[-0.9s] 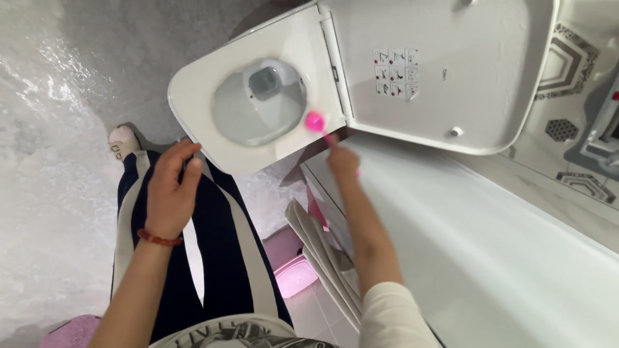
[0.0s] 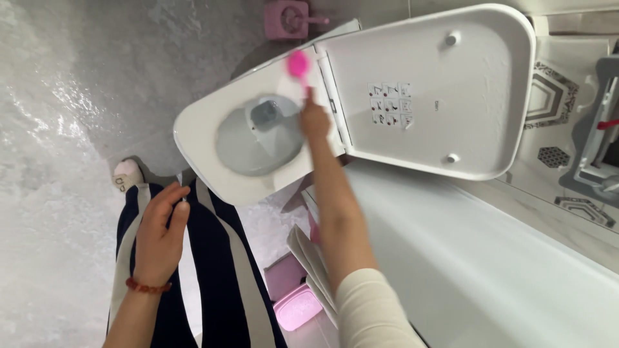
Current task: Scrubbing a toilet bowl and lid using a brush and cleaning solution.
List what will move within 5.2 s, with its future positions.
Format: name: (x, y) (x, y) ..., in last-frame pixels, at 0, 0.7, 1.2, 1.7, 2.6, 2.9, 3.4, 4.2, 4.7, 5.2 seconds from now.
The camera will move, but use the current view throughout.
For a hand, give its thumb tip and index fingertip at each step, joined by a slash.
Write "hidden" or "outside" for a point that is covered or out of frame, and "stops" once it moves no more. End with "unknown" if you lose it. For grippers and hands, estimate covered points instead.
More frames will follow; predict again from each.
pink scrub brush: (306, 83) (291, 156) hidden hidden hidden hidden hidden hidden hidden hidden
white grooved cabinet door with hanging towel: hidden hidden hidden hidden (605, 268) (605, 268) (605, 268) (559, 279) (467, 268) (432, 271)
left hand: (185, 204)/(186, 189) (117, 222)/(131, 196) unknown
right hand: (305, 101)/(311, 86) (294, 166)/(294, 176) unknown

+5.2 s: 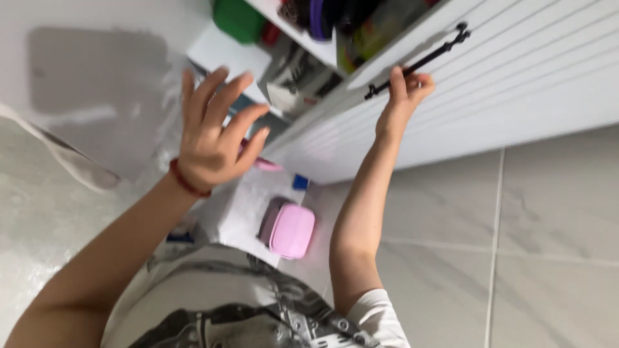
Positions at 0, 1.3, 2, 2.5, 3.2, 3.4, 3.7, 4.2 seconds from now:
white grooved cabinet door with hanging towel: (92, 82) (92, 82) (92, 82) (92, 82) outside outside outside hidden
left hand: (262, 129)/(262, 107) (280, 55)/(294, 53) (301, 101)/(307, 86) (210, 144)/(210, 123) outside outside outside outside
right hand: (400, 73)/(420, 75) (387, 103)/(431, 99) (370, 100)/(423, 106) (352, 76)/(418, 85) (132, 158)/(176, 118) (34, 160)/(75, 113) outside outside

